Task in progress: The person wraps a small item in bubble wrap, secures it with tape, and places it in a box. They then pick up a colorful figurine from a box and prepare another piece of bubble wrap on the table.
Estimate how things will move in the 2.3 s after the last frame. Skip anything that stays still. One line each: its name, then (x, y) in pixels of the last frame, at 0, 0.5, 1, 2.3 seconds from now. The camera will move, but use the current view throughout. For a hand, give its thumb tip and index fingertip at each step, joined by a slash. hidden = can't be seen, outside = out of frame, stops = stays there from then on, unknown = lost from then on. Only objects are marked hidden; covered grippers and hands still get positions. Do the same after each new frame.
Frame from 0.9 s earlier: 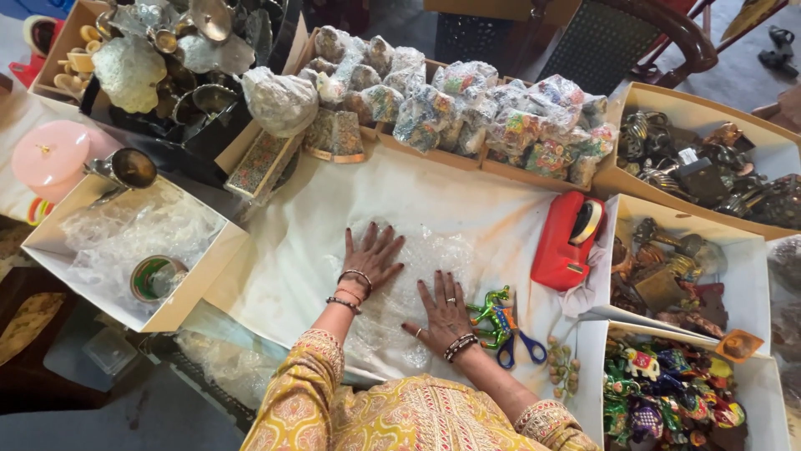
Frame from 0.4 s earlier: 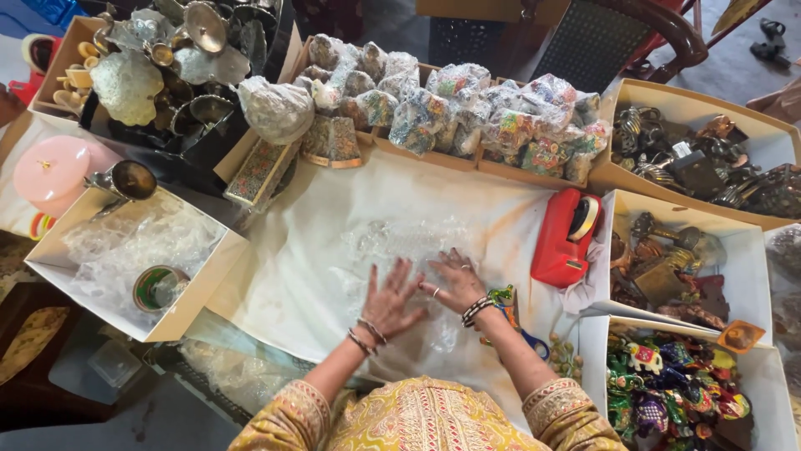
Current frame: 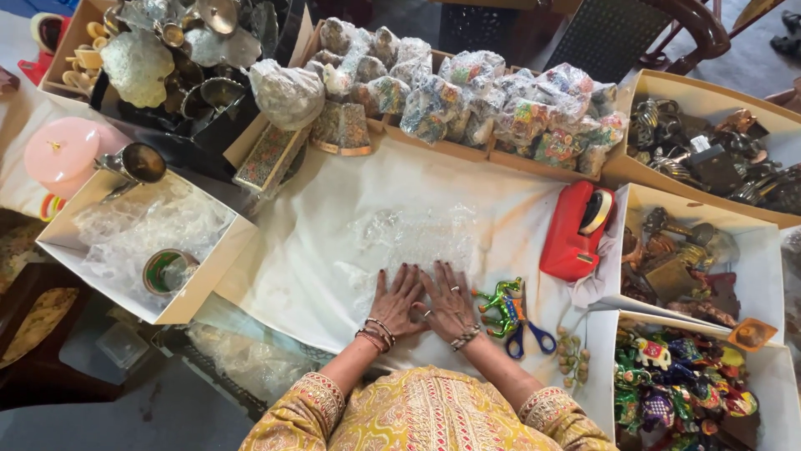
left hand: (433, 327)/(424, 275) (353, 280)/(334, 252) (349, 260)/(346, 264) (424, 331)/(420, 284)
right hand: (416, 303)/(422, 269) (419, 301)/(429, 267) (420, 301)/(430, 267) (499, 271)/(502, 261)

